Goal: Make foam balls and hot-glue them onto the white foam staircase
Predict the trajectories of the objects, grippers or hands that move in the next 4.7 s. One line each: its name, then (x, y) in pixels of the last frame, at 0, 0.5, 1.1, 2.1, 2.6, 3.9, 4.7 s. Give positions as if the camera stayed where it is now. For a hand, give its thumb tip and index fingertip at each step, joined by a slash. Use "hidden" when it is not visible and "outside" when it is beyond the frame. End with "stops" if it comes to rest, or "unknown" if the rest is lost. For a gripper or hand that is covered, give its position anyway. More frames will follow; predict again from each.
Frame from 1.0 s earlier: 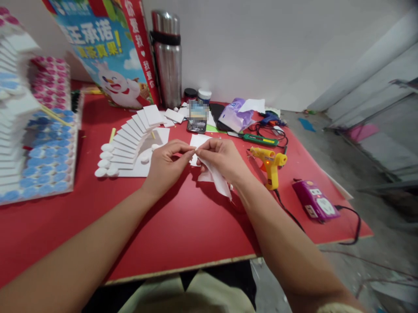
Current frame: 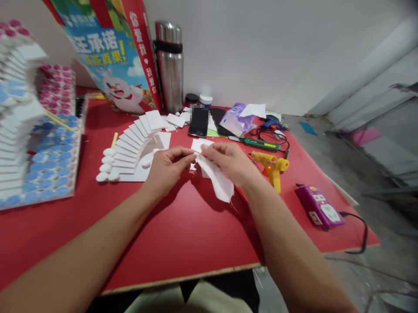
white tissue sheet: (217, 178) (224, 185) (212, 193) (217, 191) (225, 183) (200, 179) (204, 177)
right hand: (201, 147)/(203, 159) (198, 149)/(195, 154) (194, 156)/(199, 162) (198, 157)/(199, 163) (206, 148)/(197, 159) (195, 153)/(199, 160) (197, 155)/(203, 162)

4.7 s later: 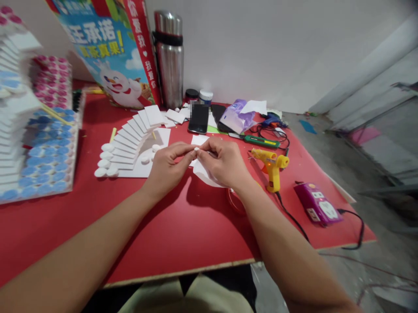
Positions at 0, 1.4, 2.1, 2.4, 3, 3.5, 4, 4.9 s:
white tissue sheet: (204, 173) (212, 177) (204, 151) (195, 153) (210, 177) (211, 174) (212, 160) (194, 151)
left hand: (198, 152)/(203, 151) (194, 148)/(202, 149) (198, 149)/(196, 146) (195, 148)/(195, 146) (194, 149)/(200, 148) stops
right hand: (197, 151)/(203, 158) (206, 130)/(196, 150) (194, 148)/(199, 155) (195, 152)/(195, 154) (199, 148)/(193, 151) (193, 161)/(191, 150) (200, 139)/(199, 150) (193, 149)/(194, 158)

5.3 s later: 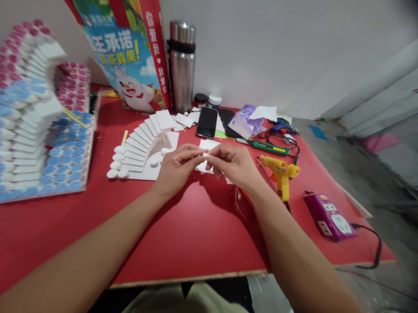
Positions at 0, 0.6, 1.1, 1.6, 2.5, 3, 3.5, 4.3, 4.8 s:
white tissue sheet: (222, 174) (208, 160) (216, 173) (219, 174) (219, 174) (213, 167) (220, 172) (213, 168) (217, 167)
left hand: (206, 156)/(210, 154) (204, 155)/(206, 155) (205, 158)/(212, 157) (206, 157)/(212, 155) (202, 154)/(206, 155) (206, 154)/(203, 155) (211, 164)/(204, 160) (209, 157)/(213, 158) (202, 154)/(207, 154)
right hand: (204, 156)/(207, 164) (205, 157)/(208, 165) (204, 156)/(206, 165) (203, 157)/(206, 164) (205, 153)/(203, 156) (203, 155)/(209, 161) (204, 162)/(209, 167) (205, 158)/(208, 165) (209, 152)/(206, 153)

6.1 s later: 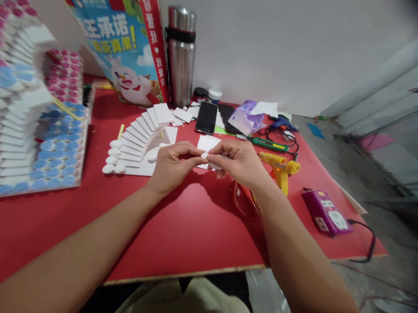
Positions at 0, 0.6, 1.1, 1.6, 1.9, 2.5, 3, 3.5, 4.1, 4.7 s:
white tissue sheet: (217, 169) (215, 167) (220, 163) (221, 166) (212, 156) (214, 161) (218, 171) (219, 171) (211, 166) (216, 162)
left hand: (208, 158)/(207, 156) (209, 158)/(207, 156) (207, 156)/(210, 152) (207, 156)/(210, 153) (206, 154)/(206, 150) (206, 152)/(204, 148) (208, 159)/(202, 156) (211, 162)/(208, 153) (205, 150)/(210, 152) (205, 150)/(213, 150)
right hand: (204, 156)/(208, 161) (202, 157)/(207, 161) (213, 140)/(203, 155) (208, 159)/(201, 157) (206, 156)/(201, 153) (204, 151)/(204, 159) (206, 156)/(206, 167) (204, 156)/(202, 164) (205, 150)/(203, 160) (209, 144)/(204, 152)

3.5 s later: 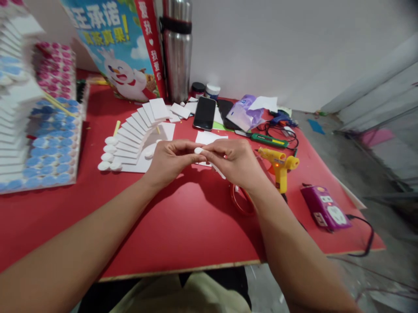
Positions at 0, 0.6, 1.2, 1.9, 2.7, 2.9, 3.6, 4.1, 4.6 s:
white tissue sheet: (217, 167) (208, 162) (214, 158) (207, 150) (208, 155) (209, 155) (206, 152) (208, 156) (214, 157)
left hand: (208, 157)/(206, 149) (202, 145)/(208, 147) (202, 145)/(210, 145) (202, 146)/(206, 146) (207, 155)/(205, 152) (205, 152)/(211, 150) (205, 149)/(204, 146) (206, 156)/(206, 148) (205, 152)/(208, 147)
right hand: (201, 151)/(200, 160) (202, 146)/(200, 156) (206, 140)/(201, 148) (202, 146)/(205, 157) (205, 153)/(204, 163) (204, 152)/(204, 161) (202, 149)/(205, 156) (203, 154)/(204, 161) (209, 136)/(204, 151)

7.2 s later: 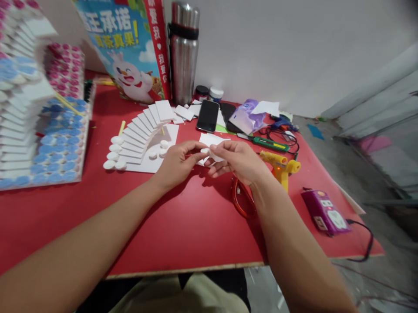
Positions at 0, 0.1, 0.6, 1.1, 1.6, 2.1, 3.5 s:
small white foam ball: (204, 151) (204, 150) (203, 151) (203, 150) (203, 151) (204, 152) (204, 164)
left hand: (207, 152)/(210, 151) (208, 152)/(209, 151) (212, 154)/(208, 151) (207, 151)/(208, 149) (208, 153)/(208, 150) (210, 154)/(208, 150) (211, 157)/(208, 163)
right hand: (208, 145)/(211, 154) (207, 150)/(211, 154) (210, 155)/(210, 159) (214, 133)/(210, 149) (204, 151)/(207, 155) (207, 154)/(210, 160) (210, 160)/(213, 155)

